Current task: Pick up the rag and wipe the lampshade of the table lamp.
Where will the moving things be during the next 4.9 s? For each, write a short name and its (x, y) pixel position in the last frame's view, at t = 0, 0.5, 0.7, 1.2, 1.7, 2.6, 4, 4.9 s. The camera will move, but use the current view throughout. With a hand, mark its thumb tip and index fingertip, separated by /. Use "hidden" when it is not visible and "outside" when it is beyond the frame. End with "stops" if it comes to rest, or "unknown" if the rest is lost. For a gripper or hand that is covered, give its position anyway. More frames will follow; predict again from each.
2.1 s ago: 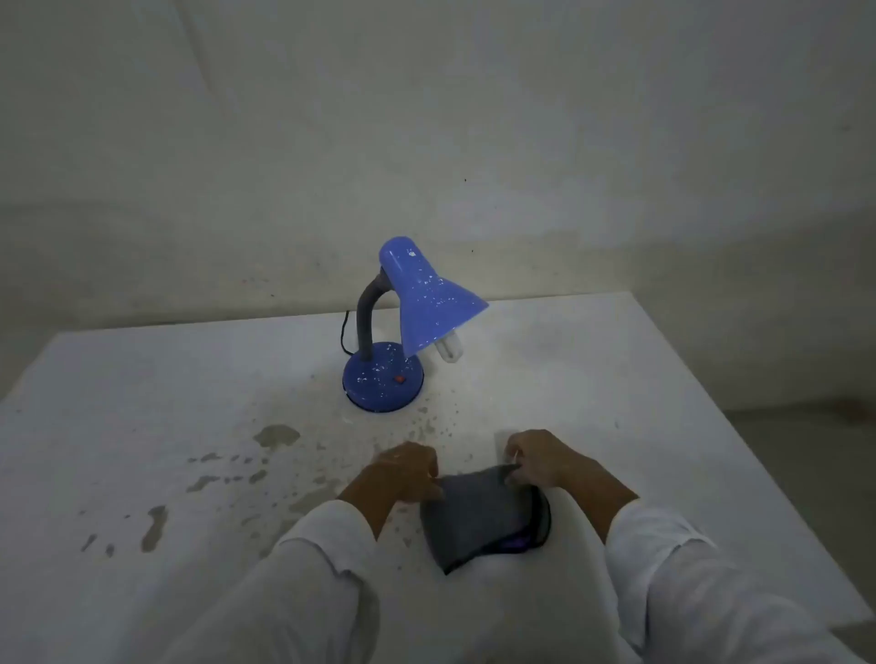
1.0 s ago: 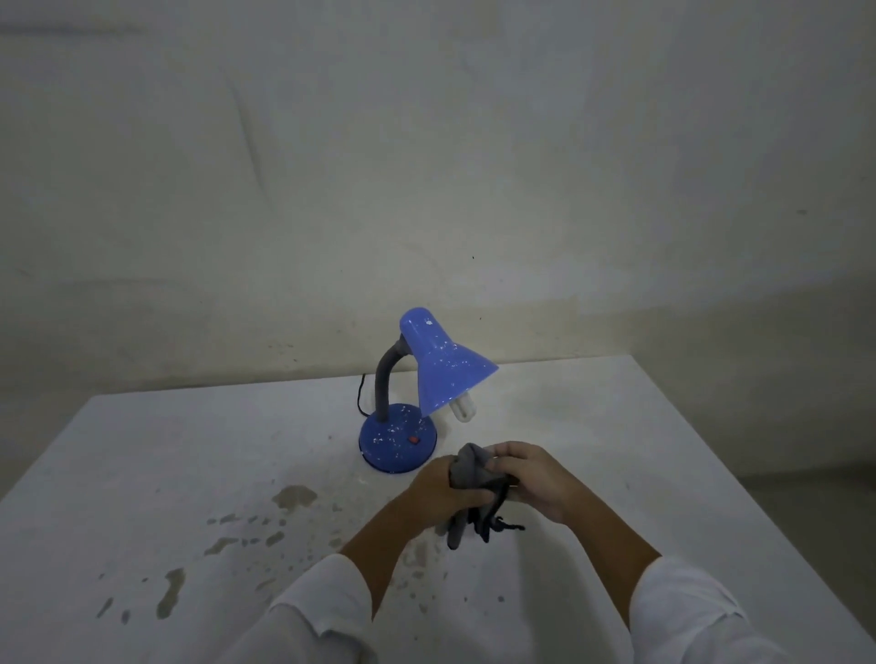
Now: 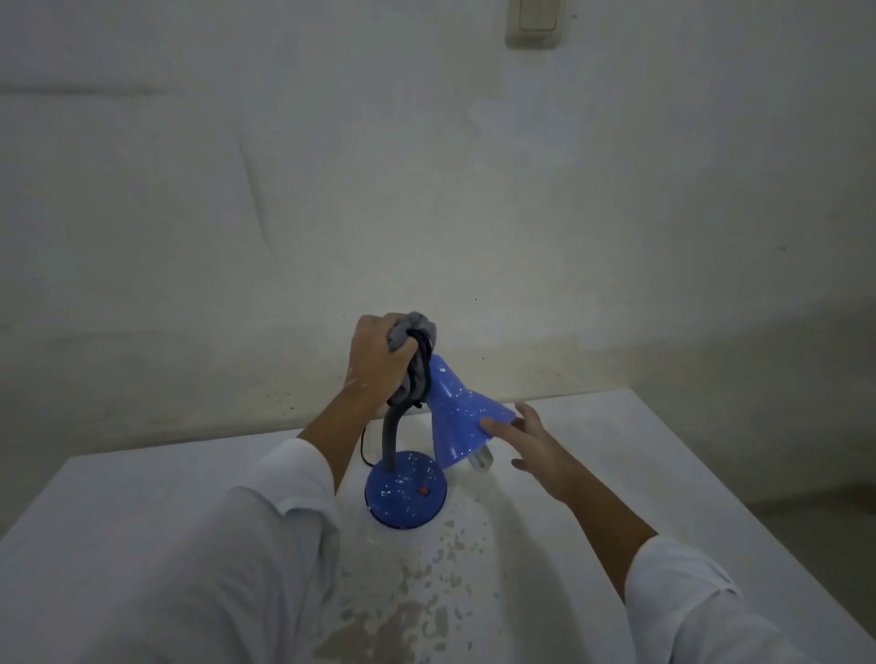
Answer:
gray cleaning rag: (413, 355) (435, 362) (446, 376) (452, 400) (429, 411) (438, 464) (440, 425) (518, 434)
left hand: (402, 337)/(412, 325) (442, 357)/(444, 342) (444, 366)/(466, 370) (447, 382)/(470, 397) (414, 390)/(445, 375) (441, 433)/(451, 444) (432, 407)/(429, 386) (498, 413)/(505, 401)
right hand: (480, 414)/(512, 399) (470, 432)/(501, 399) (472, 431)/(503, 398) (475, 429)/(502, 397) (474, 430)/(498, 400) (480, 426)/(503, 396) (487, 418)/(503, 394) (498, 442)/(517, 391)

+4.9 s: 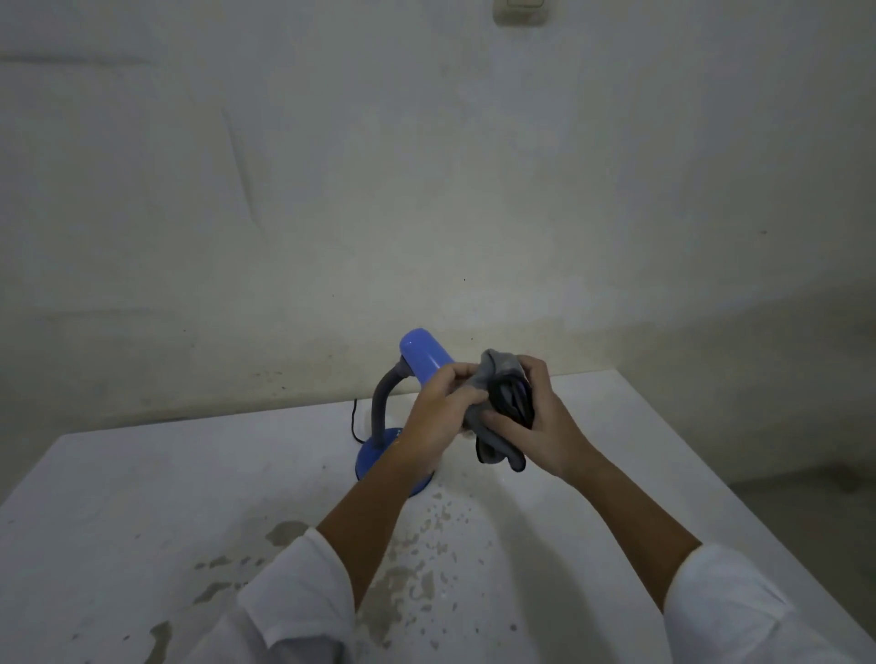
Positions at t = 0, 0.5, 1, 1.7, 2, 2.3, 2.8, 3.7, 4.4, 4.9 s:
gray cleaning rag: (501, 404) (505, 365) (500, 367) (486, 343) (482, 363) (484, 342) (482, 409) (477, 375) (438, 339) (424, 331)
left hand: (482, 384)/(489, 373) (467, 439)/(416, 381) (447, 424)/(430, 398) (447, 431)/(414, 383) (447, 431)/(418, 368) (448, 397)/(414, 338) (413, 357)/(430, 338) (426, 358)/(432, 338) (419, 347)/(417, 369) (419, 346)/(417, 371)
right hand: (482, 411)/(500, 363) (515, 379)/(510, 343) (514, 369)/(499, 340) (504, 342)/(484, 305) (496, 356)/(474, 342) (509, 340)/(479, 318) (508, 392)/(467, 413) (496, 372)/(469, 354) (436, 338)/(424, 334) (425, 311)/(412, 323)

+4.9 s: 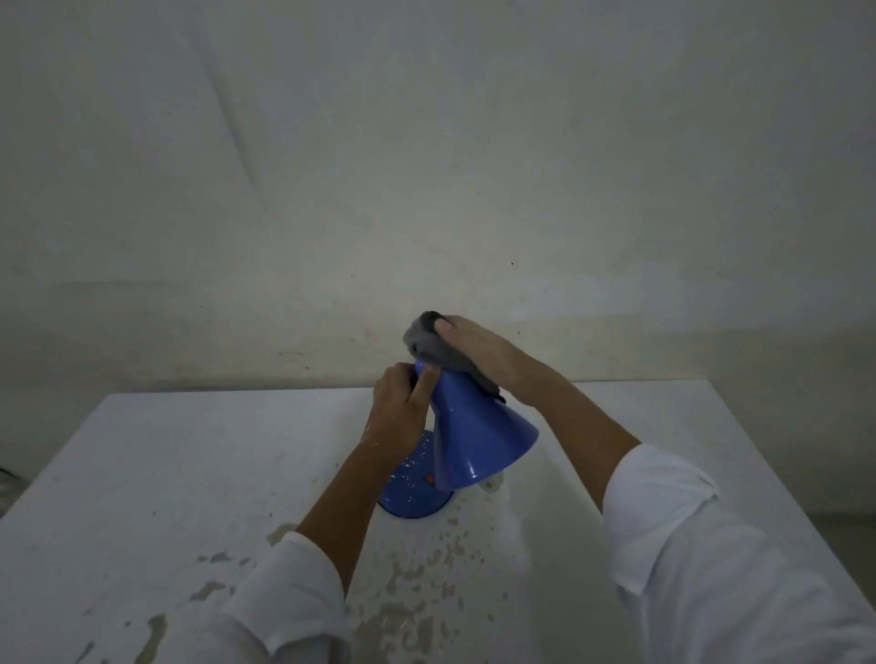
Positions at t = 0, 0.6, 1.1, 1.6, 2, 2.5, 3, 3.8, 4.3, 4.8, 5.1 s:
gray cleaning rag: (438, 346) (417, 359) (484, 374) (480, 375) (513, 396) (546, 440) (526, 404) (468, 393) (443, 491) (474, 492) (469, 530)
left hand: (433, 361)/(428, 392) (430, 371)/(428, 371) (435, 364)/(427, 385) (434, 362)/(426, 382) (434, 357)/(427, 377) (435, 355)/(429, 374) (439, 353)/(428, 373) (440, 348)/(433, 371) (445, 354)/(437, 367) (445, 354)/(434, 369) (439, 359)/(435, 378)
right hand: (439, 321)/(424, 333) (406, 344)/(411, 348) (466, 362)/(466, 399) (494, 362)/(452, 392) (501, 363)/(495, 378) (504, 389)/(510, 417) (520, 414)/(510, 391) (482, 418)/(464, 372) (456, 512)/(441, 506) (484, 519)/(471, 485) (480, 566)/(467, 519)

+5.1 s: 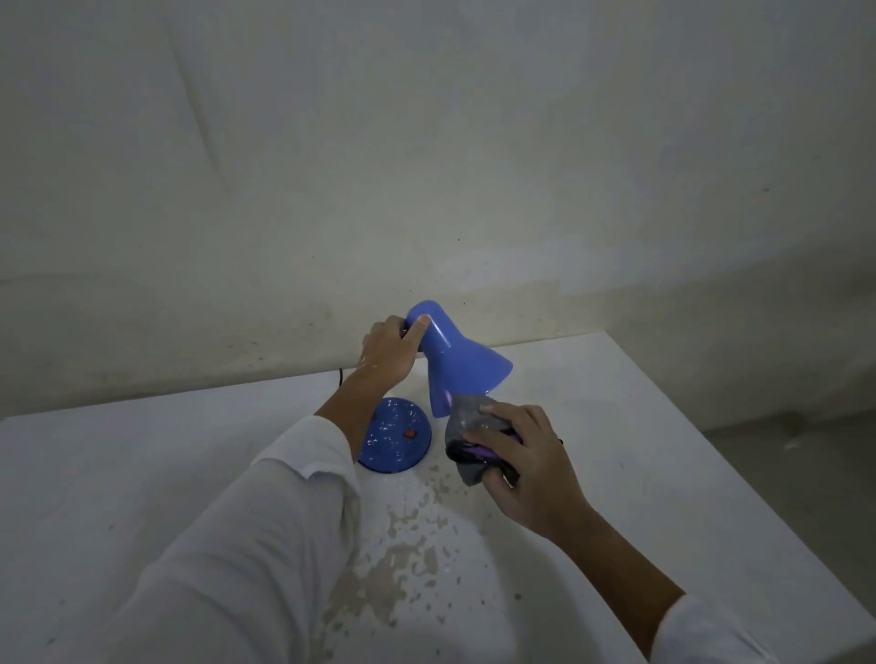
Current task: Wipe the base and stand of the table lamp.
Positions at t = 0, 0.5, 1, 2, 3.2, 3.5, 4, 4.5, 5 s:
gray cleaning rag: (476, 437) (462, 471) (435, 483) (389, 473) (381, 465) (391, 477) (388, 468) (367, 455) (363, 453)
left hand: (423, 314)/(414, 336) (388, 405)/(378, 391) (416, 458)/(423, 459) (391, 447)/(368, 435) (386, 435)/(405, 441) (398, 441)/(409, 436) (389, 432)/(408, 430) (363, 429)/(377, 419) (365, 435)/(363, 415)
right hand: (491, 460)/(473, 429) (474, 491)/(461, 463) (446, 499)/(430, 470) (408, 467)/(394, 457) (426, 454)/(423, 418) (433, 456)/(423, 419) stops

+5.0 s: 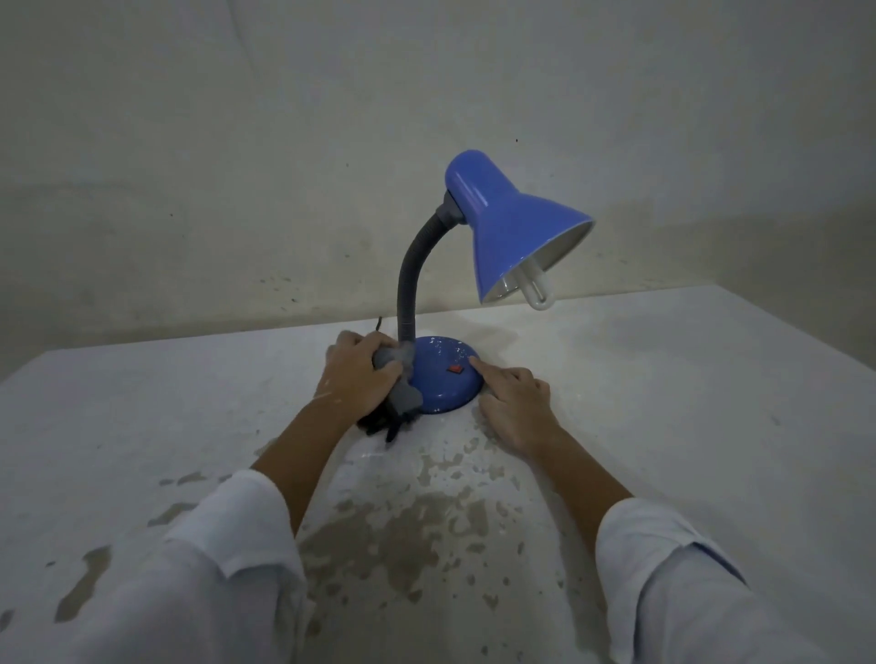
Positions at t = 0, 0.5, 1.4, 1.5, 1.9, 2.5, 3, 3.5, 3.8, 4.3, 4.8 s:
gray cleaning rag: (394, 387) (437, 399) (359, 382) (375, 378) (356, 410) (374, 418) (394, 437) (404, 447) (398, 437) (434, 444) (471, 440)
left hand: (397, 362)/(396, 342) (445, 366)/(439, 350) (363, 350)/(352, 343) (376, 350)/(371, 344) (356, 377)/(352, 371) (376, 399)/(363, 385) (389, 389)/(380, 390) (403, 395)/(395, 399) (387, 385)/(372, 385) (423, 397)/(409, 393) (400, 373)/(453, 394)
right hand: (485, 389)/(472, 353) (486, 395)/(472, 354) (462, 393)/(469, 355) (462, 393)/(469, 355) (462, 390)/(467, 356) (465, 391)/(468, 356) (465, 391)/(467, 356) (466, 391)/(468, 356) (470, 388)/(468, 357) (493, 379)/(480, 379) (450, 425)/(461, 387)

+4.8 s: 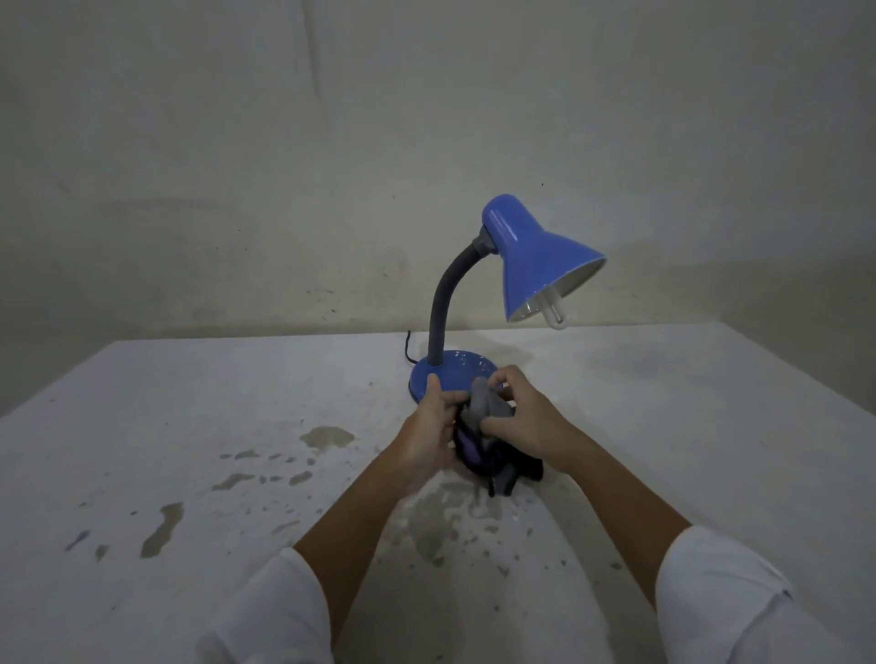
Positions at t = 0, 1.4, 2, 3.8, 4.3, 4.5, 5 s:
gray cleaning rag: (491, 438) (472, 412) (530, 376) (467, 354) (517, 393) (494, 361) (493, 366)
left hand: (434, 375)/(477, 399) (423, 387)/(437, 394) (428, 389)/(436, 390) (435, 400)/(409, 371) stops
right hand: (474, 424)/(484, 393) (485, 415)/(462, 406) (537, 376)/(527, 361) (477, 356)/(475, 350) (533, 381)/(510, 385) (501, 359)/(501, 355) (490, 365)/(480, 364)

